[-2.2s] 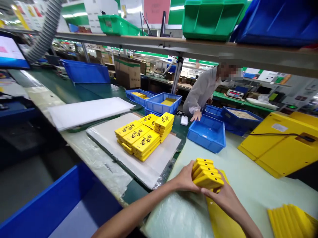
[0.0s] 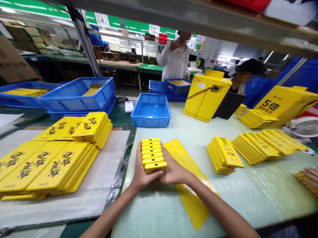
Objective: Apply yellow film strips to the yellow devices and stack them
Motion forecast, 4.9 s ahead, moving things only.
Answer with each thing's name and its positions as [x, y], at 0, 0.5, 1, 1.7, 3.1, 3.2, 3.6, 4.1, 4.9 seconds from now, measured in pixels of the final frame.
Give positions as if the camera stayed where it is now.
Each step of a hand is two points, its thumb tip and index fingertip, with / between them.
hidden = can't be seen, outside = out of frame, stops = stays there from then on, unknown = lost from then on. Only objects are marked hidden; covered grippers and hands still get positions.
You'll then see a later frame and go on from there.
yellow film backing sheet: [191, 185] [191, 185] [192, 179] [192, 190] stops
yellow film strip: hidden hidden hidden [182, 172] [165, 144] [172, 143] [158, 131] [151, 142] [154, 141]
left hand: [163, 171]/[141, 140] [165, 172]/[145, 141] [165, 173]/[146, 141] [165, 173]/[146, 141] [166, 176]/[146, 142] [166, 176]/[145, 142] [166, 177]/[143, 142] [166, 175]/[144, 141] [165, 174]/[145, 141]
right hand: [155, 184]/[156, 144] [192, 163]/[189, 162] [183, 173]/[182, 175] [182, 172]/[185, 172] [161, 139]/[161, 141] [163, 137]/[166, 140] [162, 132]/[164, 130] [154, 143]/[154, 143] [154, 138]/[159, 144]

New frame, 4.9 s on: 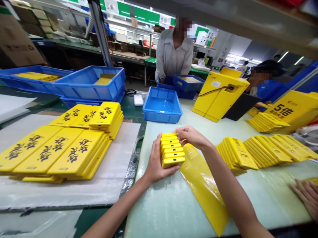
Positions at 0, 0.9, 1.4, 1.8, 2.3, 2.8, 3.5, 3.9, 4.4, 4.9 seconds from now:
yellow film strip: hidden hidden hidden [191, 157] [183, 146] [180, 154] [174, 144] [171, 144] [172, 144] hidden
right hand: [171, 132]/[173, 138] [195, 154]/[196, 154] [195, 155]/[196, 155] [195, 153]/[196, 154] [176, 136]/[180, 140] [172, 140]/[175, 145] [177, 140]/[180, 139] [174, 144]/[176, 142] [174, 143]/[177, 136] [197, 151]/[193, 151]

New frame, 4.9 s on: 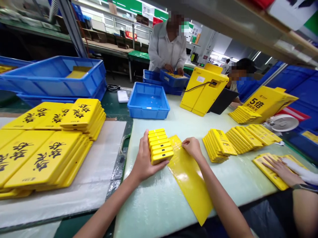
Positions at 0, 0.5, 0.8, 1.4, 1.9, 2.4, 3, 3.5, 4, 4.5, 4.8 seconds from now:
yellow film backing sheet: [190, 178] [192, 179] [191, 180] [189, 180] [190, 181] [191, 180] [187, 185] stops
yellow film strip: hidden hidden hidden hidden hidden [178, 148] [169, 148] [167, 151] [166, 145] [162, 150] [163, 151]
right hand: [185, 146]/[182, 146] [181, 146]/[181, 145] [180, 147]/[182, 147] [181, 147]/[182, 147] [180, 147]/[181, 146] [181, 147]/[181, 146] [169, 138]/[171, 141] [162, 144]/[165, 148] [172, 141]/[173, 136] [164, 145]/[167, 142] [165, 147]/[166, 143]

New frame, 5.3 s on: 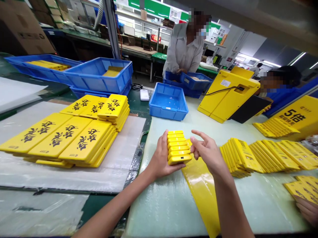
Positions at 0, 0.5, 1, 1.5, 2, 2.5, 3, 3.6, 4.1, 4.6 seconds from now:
yellow film backing sheet: [201, 190] [201, 190] [201, 190] [208, 188] [207, 189] [206, 192] stops
yellow film strip: hidden hidden hidden hidden [188, 166] [187, 158] [178, 157] stops
right hand: [189, 136]/[190, 132] [184, 141]/[187, 131] [195, 166]/[194, 160] [195, 166]/[194, 164] [195, 168]/[193, 168] [190, 158]/[196, 155] [183, 157]/[187, 154] [181, 158]/[193, 152] [183, 158]/[193, 152] [184, 158]/[192, 152]

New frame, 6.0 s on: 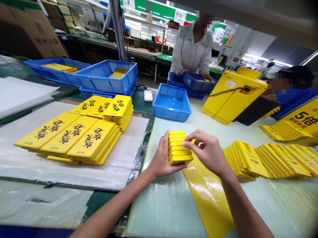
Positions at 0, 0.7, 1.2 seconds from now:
right hand: [186, 141]/[186, 144] [187, 136]/[186, 140] [187, 133]/[186, 137]

